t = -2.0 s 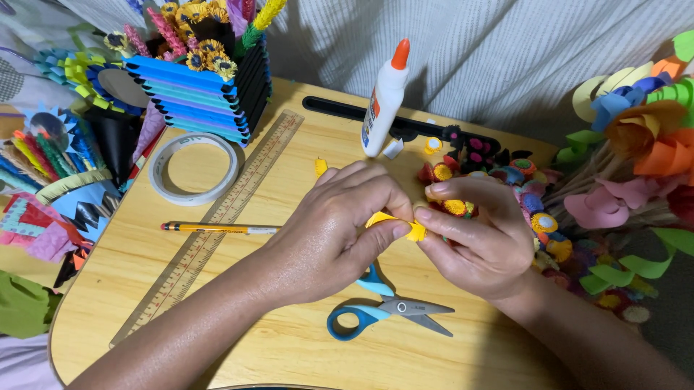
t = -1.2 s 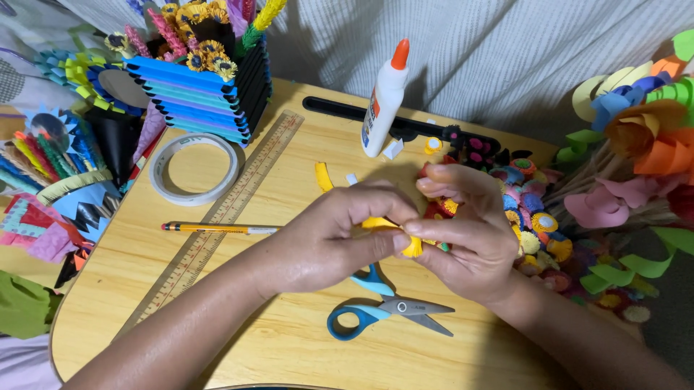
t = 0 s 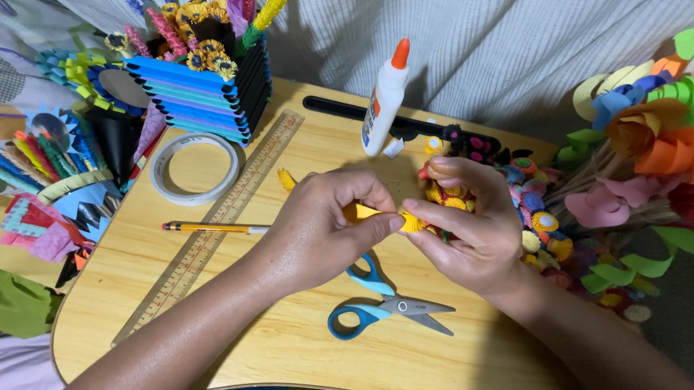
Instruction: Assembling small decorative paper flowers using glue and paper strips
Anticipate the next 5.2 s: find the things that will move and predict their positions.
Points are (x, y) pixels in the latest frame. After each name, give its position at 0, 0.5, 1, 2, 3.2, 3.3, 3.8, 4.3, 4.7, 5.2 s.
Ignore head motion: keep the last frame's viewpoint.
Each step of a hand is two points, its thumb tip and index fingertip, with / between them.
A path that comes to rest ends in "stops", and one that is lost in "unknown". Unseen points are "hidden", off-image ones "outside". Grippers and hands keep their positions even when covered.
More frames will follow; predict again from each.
left hand: (403, 220)/(390, 221) (409, 230)/(419, 218) (412, 227)/(407, 219) (418, 225)/(413, 220) (412, 231)/(427, 216) (410, 231)/(425, 227) (415, 228)/(402, 220) (405, 221)/(386, 221) (400, 215)/(385, 220) (407, 225)/(421, 213)
right hand: (406, 223)/(411, 206) (401, 244)/(412, 217) (399, 231)/(412, 201) (405, 220)/(409, 203) (402, 244)/(414, 218) (401, 241)/(411, 214) (400, 223)/(407, 208) (406, 214)/(409, 197) (399, 222)/(405, 201) (399, 234)/(403, 208)

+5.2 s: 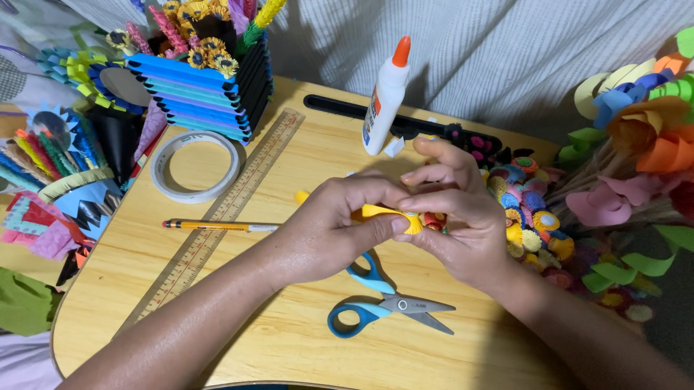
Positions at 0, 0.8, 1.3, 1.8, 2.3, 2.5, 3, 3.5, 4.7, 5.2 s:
yellow fringed paper strip coil: (409, 221) (404, 220) (407, 216) (411, 227) (416, 226) (414, 224) (408, 220) (407, 219) (391, 217) (390, 209)
left hand: (407, 223)/(421, 211) (416, 226)/(396, 217) (408, 219)/(390, 219) (413, 222)/(399, 220) (424, 237)/(413, 227) (424, 237)/(406, 224) (422, 229)/(401, 218) (403, 221)/(382, 225) (412, 226)/(393, 217) (393, 192)/(397, 199)
right hand: (398, 233)/(403, 207) (402, 221)/(411, 208) (407, 213)/(414, 201) (409, 228)/(417, 213) (407, 234)/(434, 199) (410, 232)/(431, 203) (409, 225)/(418, 210) (408, 213)/(414, 204) (391, 230)/(404, 206) (392, 241)/(400, 184)

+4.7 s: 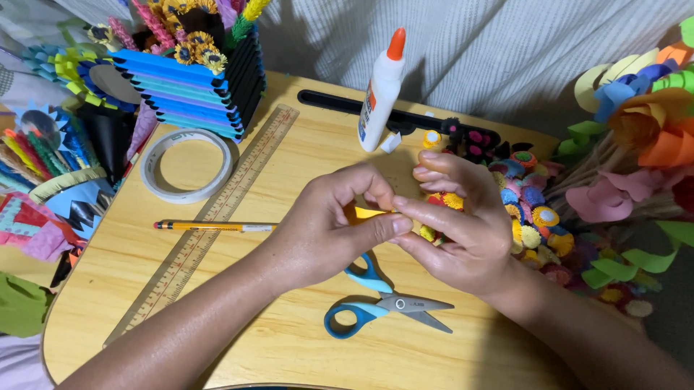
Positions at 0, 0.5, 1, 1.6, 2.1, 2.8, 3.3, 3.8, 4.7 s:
yellow fringed paper strip coil: (388, 214) (387, 206) (395, 212) (399, 207) (402, 212) (412, 229) (396, 220) (406, 219) (408, 230)
left hand: (409, 224)/(390, 215) (390, 189)/(394, 196) (396, 198)/(384, 213) (406, 219)/(381, 209) (395, 212)/(379, 222) (411, 237)/(418, 227) (420, 227)/(401, 220) (404, 222)/(385, 223) (408, 232)/(422, 217)
right hand: (388, 227)/(401, 203) (389, 238)/(396, 181) (391, 226)/(396, 196) (401, 213)/(404, 197) (405, 211)/(406, 196) (404, 238)/(425, 199) (406, 223)/(411, 207) (410, 210)/(410, 200) (398, 235)/(407, 203)

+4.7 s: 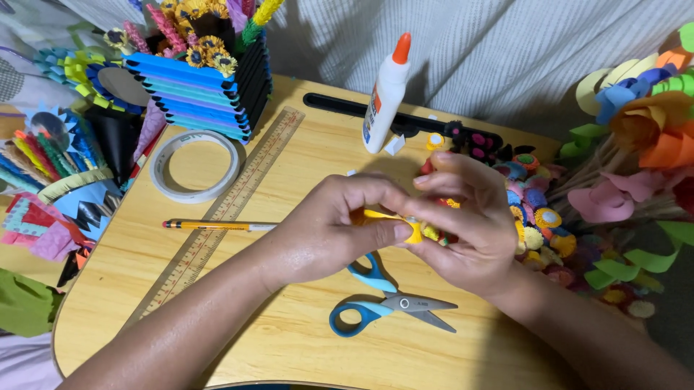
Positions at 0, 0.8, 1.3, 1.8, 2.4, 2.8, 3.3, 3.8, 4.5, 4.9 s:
yellow fringed paper strip coil: (411, 230) (406, 219) (405, 220) (412, 227) (409, 223) (407, 220) (413, 231) (395, 218) (406, 221) (406, 227)
left hand: (411, 231)/(424, 217) (402, 221)/(387, 216) (400, 214)/(388, 216) (412, 227)/(415, 224) (409, 223)/(396, 210) (407, 221)/(392, 224) (413, 229)/(417, 223) (414, 225)/(399, 213) (405, 218)/(391, 218) (407, 235)/(411, 223)
right hand: (401, 234)/(410, 202) (404, 218)/(406, 201) (399, 220)/(407, 203) (394, 237)/(410, 200) (409, 217)/(404, 205) (407, 215)/(407, 202) (399, 234)/(406, 207) (405, 219)/(402, 211) (400, 224)/(408, 204) (397, 239)/(407, 202)

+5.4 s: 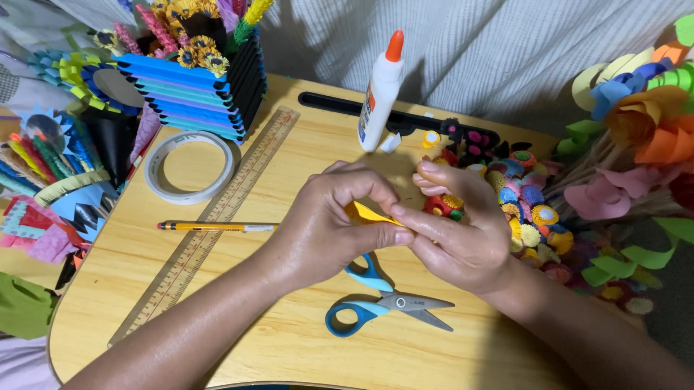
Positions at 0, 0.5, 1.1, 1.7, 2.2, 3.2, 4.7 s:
yellow fringed paper strip coil: (388, 220) (404, 217) (402, 221) (398, 217) (403, 215) (403, 220) (406, 213)
left hand: (413, 236)/(395, 220) (402, 215)/(384, 216) (399, 217)/(399, 219) (400, 213)/(394, 213) (400, 216)/(390, 207) (395, 216)/(397, 206) (405, 211)/(395, 210)
right hand: (400, 219)/(397, 209) (403, 213)/(404, 199) (388, 236)/(399, 194) (392, 218)/(396, 196) (405, 210)/(404, 194) (394, 224)/(405, 201) (401, 206)/(409, 189)

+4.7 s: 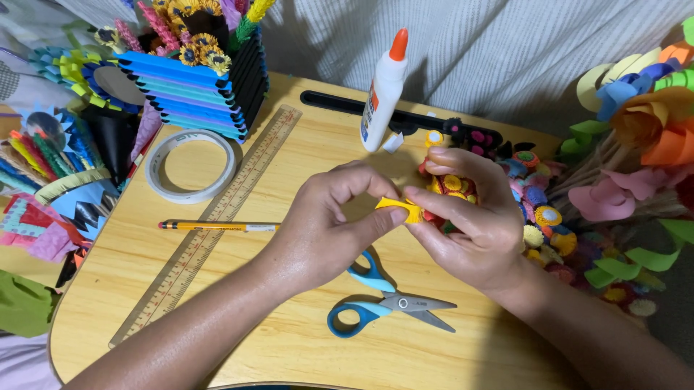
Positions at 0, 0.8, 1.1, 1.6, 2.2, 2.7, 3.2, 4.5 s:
yellow fringed paper strip coil: (409, 212) (411, 223) (409, 215) (408, 213) (409, 217) (412, 213) (409, 213) (394, 222)
left hand: (407, 211)/(398, 210) (409, 224)/(422, 213) (411, 220)/(406, 206) (407, 211)/(394, 206) (409, 209)/(395, 213) (413, 222)/(413, 207) (417, 224)/(408, 210) (350, 169)/(345, 166)
right hand: (403, 206)/(411, 188) (405, 225)/(410, 205) (401, 216)/(407, 197) (407, 206)/(411, 193) (405, 215)/(411, 196) (406, 219)/(417, 194) (408, 225)/(427, 223) (404, 225)/(394, 210)

